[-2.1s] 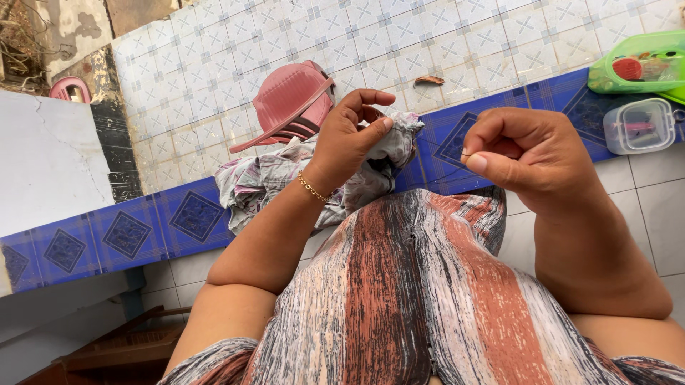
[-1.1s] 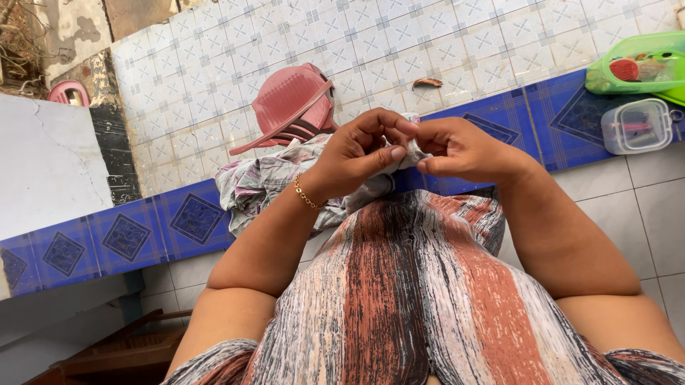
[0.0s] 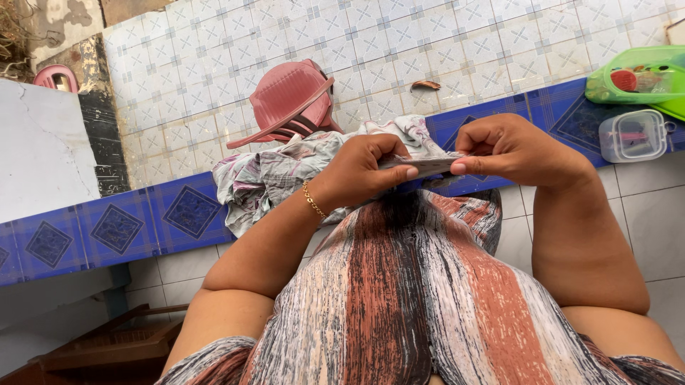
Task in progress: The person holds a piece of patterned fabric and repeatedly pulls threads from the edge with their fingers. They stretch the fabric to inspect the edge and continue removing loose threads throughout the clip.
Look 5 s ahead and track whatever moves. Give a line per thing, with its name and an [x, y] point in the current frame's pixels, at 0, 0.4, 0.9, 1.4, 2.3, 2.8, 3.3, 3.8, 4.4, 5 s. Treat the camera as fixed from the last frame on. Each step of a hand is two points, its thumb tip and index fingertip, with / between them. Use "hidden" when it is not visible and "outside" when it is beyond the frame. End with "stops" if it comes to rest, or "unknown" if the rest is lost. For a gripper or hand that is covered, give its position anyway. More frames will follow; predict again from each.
grey floral patterned fabric: [303, 168] [301, 169] [284, 166] [286, 173] [302, 170] stops
left hand: [414, 175]/[403, 169] [404, 178]/[389, 168] [375, 171]/[372, 179] [391, 176]/[391, 162] [394, 159]/[395, 173] [418, 168]/[415, 172] [408, 154]/[411, 162] [402, 148]/[406, 157] [403, 149]/[408, 156] [407, 151]/[409, 149]
right hand: [456, 169]/[467, 169] [477, 166]/[488, 164] [475, 150]/[490, 144] [476, 149]/[492, 145] [479, 173]/[484, 170] [477, 170]/[485, 172] [470, 158]/[462, 161] [426, 165]/[426, 154] [424, 169]/[424, 158] [422, 168]/[423, 160]

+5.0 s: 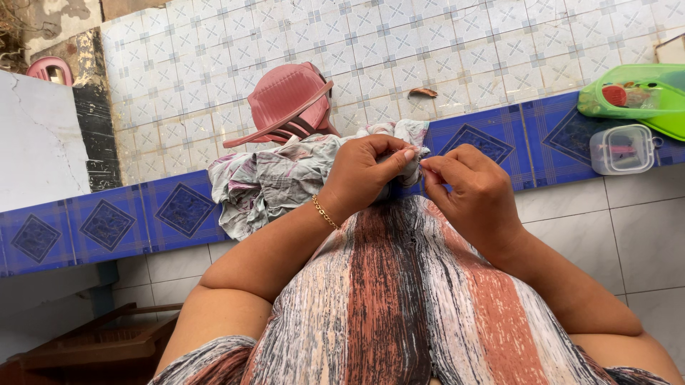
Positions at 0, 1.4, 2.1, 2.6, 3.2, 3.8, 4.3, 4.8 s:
left hand: [411, 154]/[412, 152] [410, 162]/[421, 152] [412, 165]/[420, 147] [411, 163]/[420, 139] [415, 169]/[417, 133] [403, 167]/[415, 135] [411, 164]/[418, 135] [417, 154]/[415, 125]

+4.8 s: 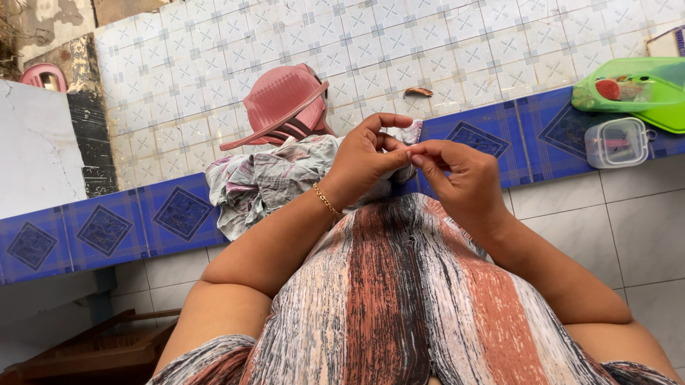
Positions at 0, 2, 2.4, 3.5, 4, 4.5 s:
grey floral patterned fabric: [308, 169] [330, 178] [330, 177] [298, 172] [307, 163] [316, 158]
left hand: [411, 153]/[409, 124] [343, 109]/[336, 82] [361, 130]/[360, 95] [396, 192]/[384, 177] [386, 195]/[377, 178] [383, 190]/[377, 183]

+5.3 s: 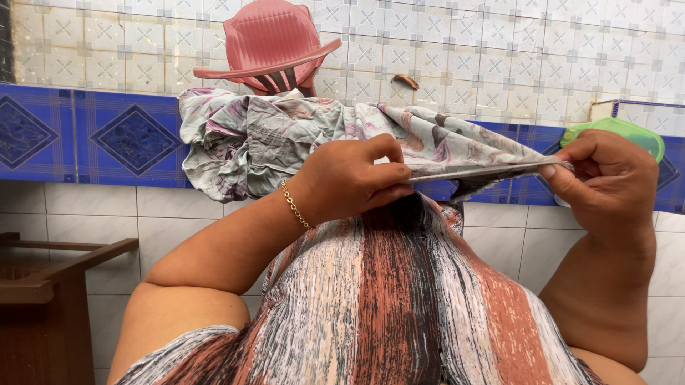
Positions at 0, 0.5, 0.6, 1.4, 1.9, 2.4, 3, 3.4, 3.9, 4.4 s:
grey floral patterned fabric: [332, 126] [336, 126] [338, 124] [339, 113] [328, 117] [318, 116] [320, 127] [305, 141] [307, 143] [301, 142]
left hand: [408, 193]/[398, 177] [413, 193]/[378, 182] [414, 189]/[386, 176] [401, 157]/[417, 126] [400, 166]/[395, 160] [387, 144]/[390, 138] [423, 165]/[387, 150] [422, 179]/[417, 173] [401, 198]/[402, 190] [396, 182]/[396, 186]
right hand: [542, 166]/[556, 172] [546, 169]/[557, 172] [544, 170]/[558, 172] [540, 169]/[552, 173] [540, 173]/[552, 172] [525, 177]/[535, 176] [501, 183]/[512, 179] [511, 179]/[518, 180] [518, 180]/[528, 179] [500, 186]/[503, 183]

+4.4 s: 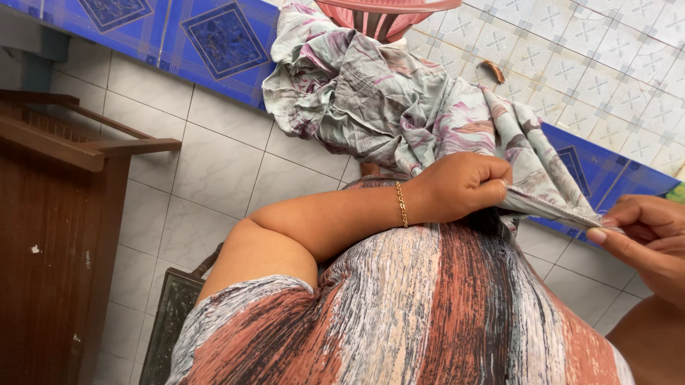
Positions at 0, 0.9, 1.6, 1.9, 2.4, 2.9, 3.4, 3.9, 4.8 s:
grey floral patterned fabric: [407, 112] [430, 115] [447, 121] [447, 120] [441, 118] [469, 124] [461, 122] stops
left hand: [507, 192]/[500, 195] [515, 193]/[513, 192] [522, 183]/[518, 191] [528, 200]/[514, 196] [537, 182]/[524, 184] [540, 173]/[531, 178] [537, 176]/[529, 179] stops
right hand: [600, 236]/[605, 234] [570, 233]/[581, 232] [565, 235]/[569, 235] [561, 234]/[567, 234] [552, 209]/[563, 200] [584, 214]/[593, 199] [569, 213]/[581, 206] stops

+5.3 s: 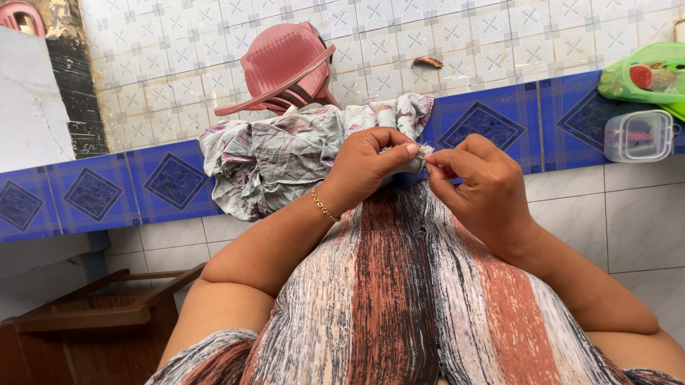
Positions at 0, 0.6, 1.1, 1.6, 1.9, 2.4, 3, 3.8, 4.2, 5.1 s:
left hand: [412, 149]/[414, 153] [416, 152]/[416, 147] [418, 151]/[422, 140] [416, 153]/[425, 138] [417, 157]/[429, 141] [419, 161]/[428, 140] [420, 156]/[427, 138] [416, 159]/[428, 128] [424, 165]/[428, 124] [413, 168]/[408, 158]
right hand: [432, 166]/[432, 157] [426, 163]/[434, 162] [431, 163]/[432, 157] [440, 169]/[435, 162] [440, 171]/[435, 167] [437, 173]/[436, 168] [440, 169]/[438, 161] [428, 168]/[431, 163] [427, 179]/[428, 147] [442, 165]/[447, 161]

